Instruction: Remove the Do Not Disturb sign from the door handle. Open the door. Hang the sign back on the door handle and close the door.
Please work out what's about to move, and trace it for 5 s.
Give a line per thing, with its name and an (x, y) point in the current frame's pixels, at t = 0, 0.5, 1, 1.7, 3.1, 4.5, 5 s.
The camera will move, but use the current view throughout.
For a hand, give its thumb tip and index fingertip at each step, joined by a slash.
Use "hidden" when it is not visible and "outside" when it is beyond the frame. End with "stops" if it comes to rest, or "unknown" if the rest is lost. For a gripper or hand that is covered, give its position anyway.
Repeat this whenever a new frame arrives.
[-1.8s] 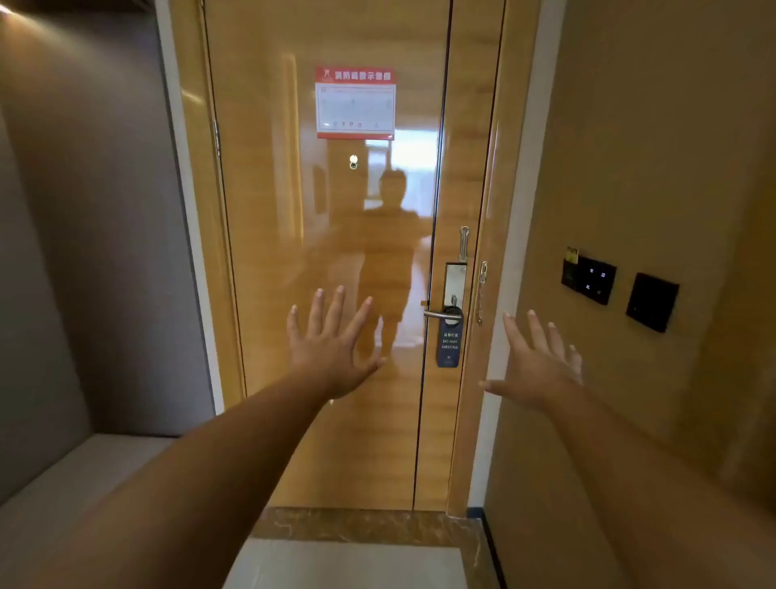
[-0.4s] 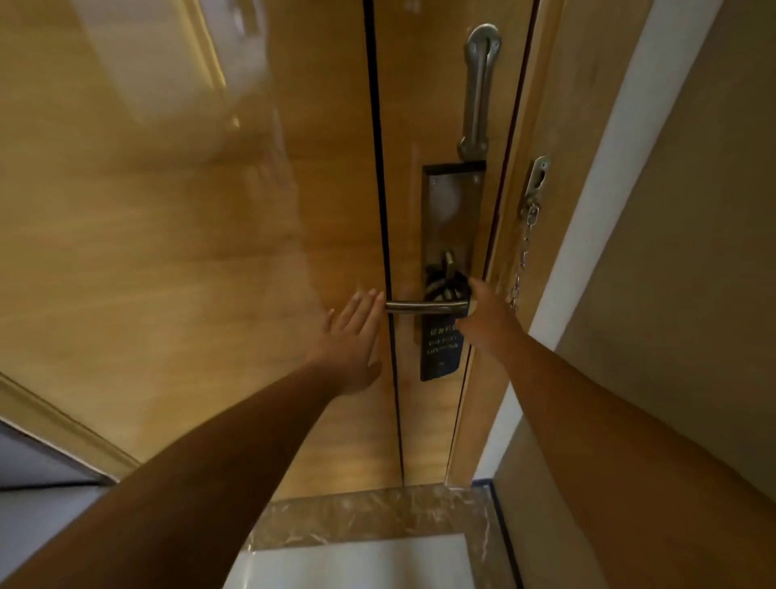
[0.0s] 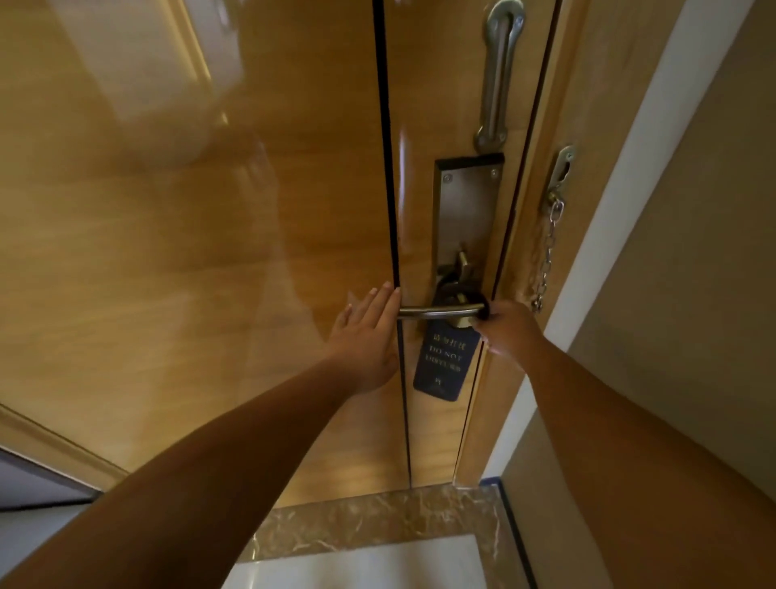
dark Do Not Disturb sign: (447, 345) (465, 360) (407, 423) (557, 485) outside hidden hidden
glossy wooden door: (279, 237) (279, 237) (279, 237) (334, 247) (178, 331) hidden hidden
left hand: (395, 349)/(394, 286) (332, 349)/(339, 285) (380, 307)/(387, 276) (460, 330)/(453, 327) outside unknown
right hand: (469, 320)/(472, 318) (483, 322)/(481, 327) (441, 373)/(440, 375) (554, 438)/(563, 447) outside unknown

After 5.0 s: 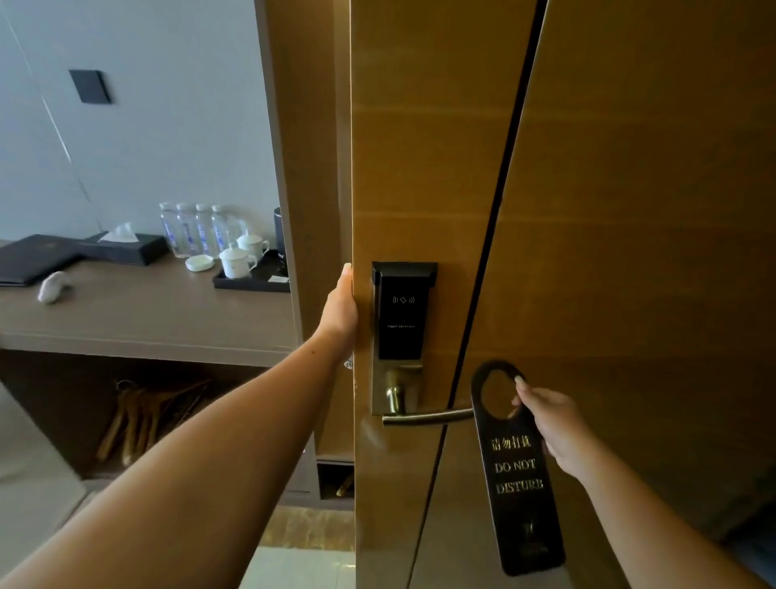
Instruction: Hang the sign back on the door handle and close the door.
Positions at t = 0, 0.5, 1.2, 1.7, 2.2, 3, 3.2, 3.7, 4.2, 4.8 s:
dark Do Not Disturb sign: (517, 470) (445, 413) (355, 396) (356, 394) (381, 466) (381, 466) (381, 466) hidden hidden hidden
glossy wooden door: (533, 279) (520, 257) (511, 264) (531, 276) (590, 276) outside outside outside hidden hidden
left hand: (356, 261)/(379, 275) (362, 248)/(380, 256) (362, 245)/(379, 251) (359, 251)/(372, 258) (351, 284)/(377, 298) outside outside outside unknown
right hand: (514, 381)/(514, 407) (456, 362)/(447, 382) (397, 381)/(391, 385) (402, 383)/(400, 395) (476, 419)/(487, 403) outside unknown

